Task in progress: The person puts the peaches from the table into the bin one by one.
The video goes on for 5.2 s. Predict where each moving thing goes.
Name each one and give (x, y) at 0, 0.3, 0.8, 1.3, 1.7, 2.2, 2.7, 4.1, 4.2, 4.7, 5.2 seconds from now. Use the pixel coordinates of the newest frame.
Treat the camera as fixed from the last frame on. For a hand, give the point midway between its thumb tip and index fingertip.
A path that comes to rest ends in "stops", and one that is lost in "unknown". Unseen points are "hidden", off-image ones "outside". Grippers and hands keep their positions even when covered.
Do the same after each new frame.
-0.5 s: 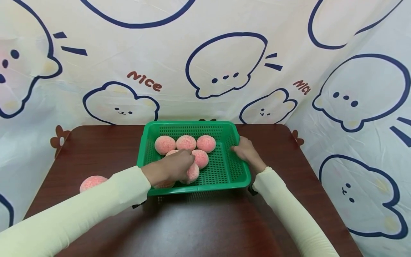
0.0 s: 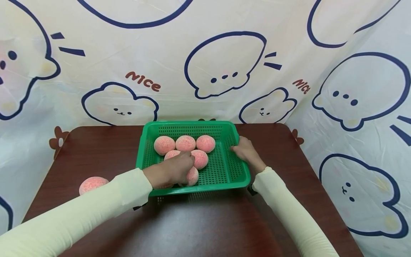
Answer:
pink peach: (93, 186) (93, 186) (93, 186) (93, 186) (93, 186) (93, 186) (93, 186) (103, 178) (104, 175) (111, 156) (133, 149)
left hand: (184, 177) (185, 179) (183, 180) (175, 162) (133, 149) (107, 178) (103, 187) (106, 178) (107, 176) (115, 154) (137, 147)

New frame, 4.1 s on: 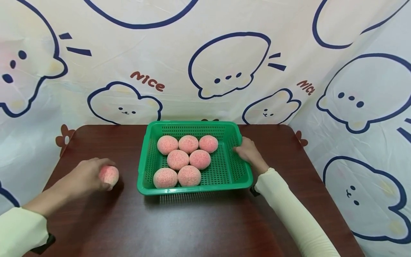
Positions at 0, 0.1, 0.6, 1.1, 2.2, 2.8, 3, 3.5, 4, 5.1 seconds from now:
pink peach: (107, 176) (109, 173) (116, 155) (137, 148) (188, 155) (204, 163) (209, 164) (216, 168) (216, 172) hidden
left hand: (110, 176) (111, 174) (119, 153) (141, 146) (192, 154) (208, 165) (213, 169) (219, 173) (218, 178) unknown

